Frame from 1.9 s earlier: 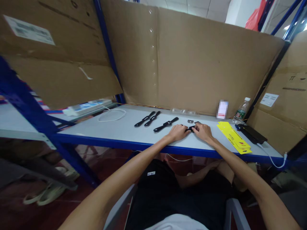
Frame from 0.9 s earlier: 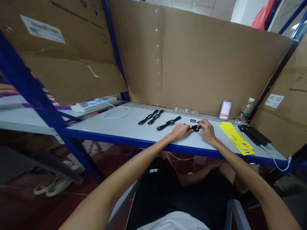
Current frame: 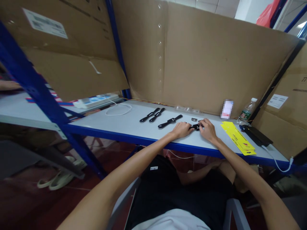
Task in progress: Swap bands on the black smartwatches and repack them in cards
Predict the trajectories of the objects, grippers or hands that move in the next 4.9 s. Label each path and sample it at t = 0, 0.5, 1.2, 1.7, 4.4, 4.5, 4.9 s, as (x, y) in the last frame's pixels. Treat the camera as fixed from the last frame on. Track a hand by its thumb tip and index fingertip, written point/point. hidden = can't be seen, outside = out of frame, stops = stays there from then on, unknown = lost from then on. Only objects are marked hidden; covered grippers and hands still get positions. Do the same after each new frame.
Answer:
black smartwatch: (195, 127) (195, 126) (195, 126) (195, 127) (190, 121) (191, 119) (162, 112)
left hand: (194, 129)/(189, 130) (194, 129)/(189, 130) (193, 129)/(190, 130) (194, 129)/(189, 130) (189, 123)/(186, 125) (189, 122)/(187, 123) (165, 111)/(162, 115)

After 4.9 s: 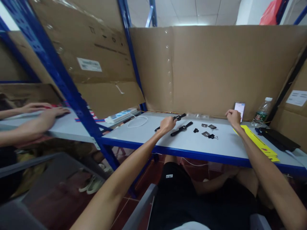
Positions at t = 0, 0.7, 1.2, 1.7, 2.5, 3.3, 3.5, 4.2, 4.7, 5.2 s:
black smartwatch: (182, 128) (184, 128) (187, 128) (190, 130) (201, 127) (198, 126) stops
small dark square watch part: (212, 127) (212, 127) (212, 127) (212, 127) (221, 125) stops
left hand: (176, 119)/(174, 123) (182, 127)/(177, 127) (188, 131)/(184, 128) (185, 135)/(184, 133) (196, 129)/(196, 127) stops
right hand: (229, 114)/(224, 116) (222, 125)/(219, 126) (223, 126)/(219, 127) (222, 126)/(219, 127) (226, 123)/(223, 124) (205, 124)/(206, 127) (200, 126)/(200, 126) (201, 127)/(199, 127) (203, 127)/(199, 126) (205, 123)/(201, 123)

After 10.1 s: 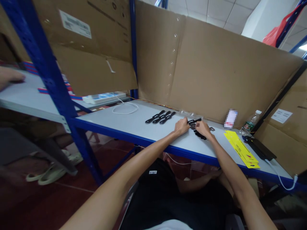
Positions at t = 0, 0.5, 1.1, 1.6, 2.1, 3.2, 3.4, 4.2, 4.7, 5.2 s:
black smartwatch: (190, 122) (183, 122) (169, 120) hidden hidden hidden hidden hidden hidden hidden
left hand: (187, 124)/(187, 123) (179, 125)/(179, 121) (174, 118)/(167, 113) (173, 117)/(168, 113) (170, 118)/(164, 112) (170, 118)/(165, 113) (170, 118)/(165, 113) (170, 118)/(164, 113) (170, 117)/(165, 112) (170, 116)/(167, 112)
right hand: (197, 128)/(195, 128) (197, 126)/(196, 126) (200, 125)/(197, 125) (202, 124)/(200, 124) stops

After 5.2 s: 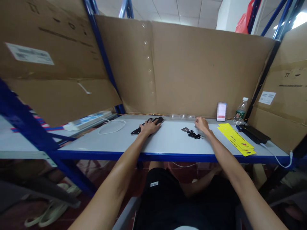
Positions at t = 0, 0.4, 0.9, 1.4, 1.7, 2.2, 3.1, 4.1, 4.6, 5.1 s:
right hand: (197, 123)/(195, 123) (201, 124)/(202, 125) (180, 133)/(185, 128) (185, 128)/(188, 127) (193, 126)/(193, 126) (204, 121)/(206, 123) (196, 125)/(196, 126) (200, 124)/(198, 124) (198, 126)/(196, 126) (193, 131)/(193, 128)

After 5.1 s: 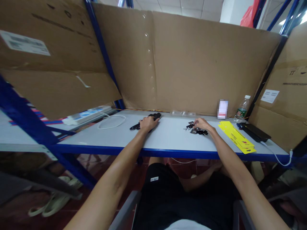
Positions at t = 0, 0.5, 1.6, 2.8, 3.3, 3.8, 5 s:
left hand: (159, 119)/(155, 119) (159, 119)/(155, 119) (159, 119)/(155, 119) (160, 119)/(155, 120) (160, 119)/(155, 120) (159, 119)/(155, 119) (171, 122)/(170, 121)
right hand: (193, 128)/(193, 125) (193, 127)/(195, 125) (197, 130)/(197, 127) (197, 123)/(196, 122) (199, 117)/(198, 118) (199, 118)/(199, 118) (186, 123)/(189, 124)

